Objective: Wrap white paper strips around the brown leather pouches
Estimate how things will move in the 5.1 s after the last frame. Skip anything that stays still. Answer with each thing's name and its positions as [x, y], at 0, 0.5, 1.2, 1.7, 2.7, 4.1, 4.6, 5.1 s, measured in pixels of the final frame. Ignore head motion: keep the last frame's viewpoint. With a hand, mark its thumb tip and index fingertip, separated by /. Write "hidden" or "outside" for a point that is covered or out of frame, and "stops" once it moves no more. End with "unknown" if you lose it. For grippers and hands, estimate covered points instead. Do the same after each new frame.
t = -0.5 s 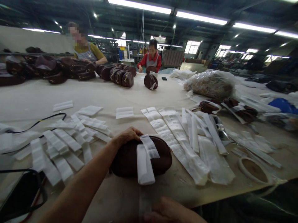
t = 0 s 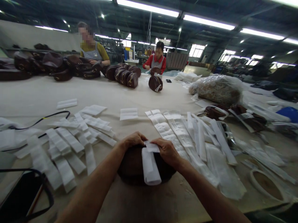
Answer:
left hand: [146, 147]/[150, 145] [146, 146]/[147, 144] [139, 151]/[146, 142] [142, 171]/[155, 167] [143, 180]/[154, 172] [144, 183]/[151, 177] [150, 186]/[154, 176] [150, 185]/[155, 178]
right hand: [155, 146]/[148, 144] [153, 150]/[145, 150] [147, 155]/[145, 156] [156, 166]/[146, 157] [156, 170]/[146, 163] [159, 179]/[150, 173] [156, 180]/[150, 175] outside/[154, 206]

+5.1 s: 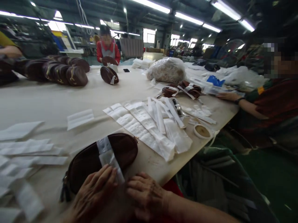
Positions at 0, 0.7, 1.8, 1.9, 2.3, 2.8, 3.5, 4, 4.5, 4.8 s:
long folded white paper strip: hidden hidden hidden hidden hidden [161, 113] [153, 134] [121, 169] [113, 173] [113, 175]
left hand: [113, 183]/[118, 172] [107, 178]/[115, 168] unknown
right hand: [131, 211]/[127, 196] [128, 202]/[126, 205] [198, 129]/[198, 129] [199, 127]/[198, 129] [156, 130]/[158, 128] [156, 119]/[160, 117] [152, 137]/[153, 135] [104, 182]/[110, 180] [120, 175]/[122, 182] [122, 176]/[109, 171]

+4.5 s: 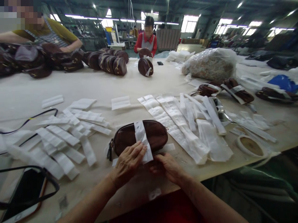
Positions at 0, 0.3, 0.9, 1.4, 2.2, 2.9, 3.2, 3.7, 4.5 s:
translucent white wrapping strip: [142, 141] [142, 140] [142, 139] [143, 140] [145, 148] [142, 142] [141, 138] stops
left hand: [140, 156]/[147, 148] [141, 157]/[146, 150] [142, 161]/[146, 159] [145, 159]/[146, 158] [144, 157]/[148, 153] [142, 159]/[148, 152] [137, 160]/[146, 155] [140, 152]/[144, 151] [143, 147]/[146, 143]
right hand: [152, 159]/[152, 165] [155, 160]/[146, 152] [151, 158]/[147, 158] [151, 158]/[146, 157] [156, 193]/[150, 194] [150, 171]/[146, 172] [141, 137]/[140, 141] [137, 136]/[139, 138] [137, 132]/[140, 132]

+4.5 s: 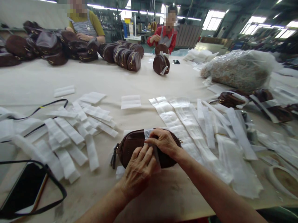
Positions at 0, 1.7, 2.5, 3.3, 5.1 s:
brown leather pouch: [149, 149] [133, 143] [155, 149] [156, 149] [143, 147]
right hand: [146, 140]/[150, 141] [273, 164]/[272, 170] [155, 140]/[156, 145] [152, 127]/[151, 127] [160, 147]/[163, 145]

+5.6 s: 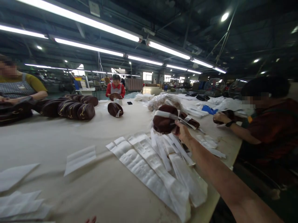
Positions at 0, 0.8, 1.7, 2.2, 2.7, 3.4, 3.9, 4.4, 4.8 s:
brown leather pouch: [165, 120] [174, 120] stops
brown leather pouch: [115, 110] [115, 110] [115, 110] [118, 122] [108, 173] [115, 209] [116, 206] outside outside
long folded white paper strip: [183, 121] [174, 119] stops
right hand: [168, 124]/[168, 129] [129, 154]/[128, 155] [118, 110]/[120, 107] [117, 120]/[120, 118] [115, 159]/[120, 156] [121, 206]/[118, 194] [132, 198]/[132, 191] [128, 188]/[120, 186] [112, 204]/[101, 199]

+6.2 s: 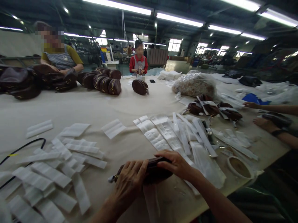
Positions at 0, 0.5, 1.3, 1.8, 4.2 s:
brown leather pouch: [148, 172] [141, 173] [146, 172] [153, 174] [145, 176]
folded white paper strip: hidden hidden [139, 153] [148, 167] [145, 166]
left hand: [145, 171]/[147, 162] [115, 160]/[119, 151] [131, 158]/[133, 152] [149, 169]/[152, 158] unknown
right hand: [157, 161]/[153, 156] [149, 173]/[146, 162] [151, 175]/[153, 149] [162, 163]/[161, 163] [148, 175]/[147, 161]

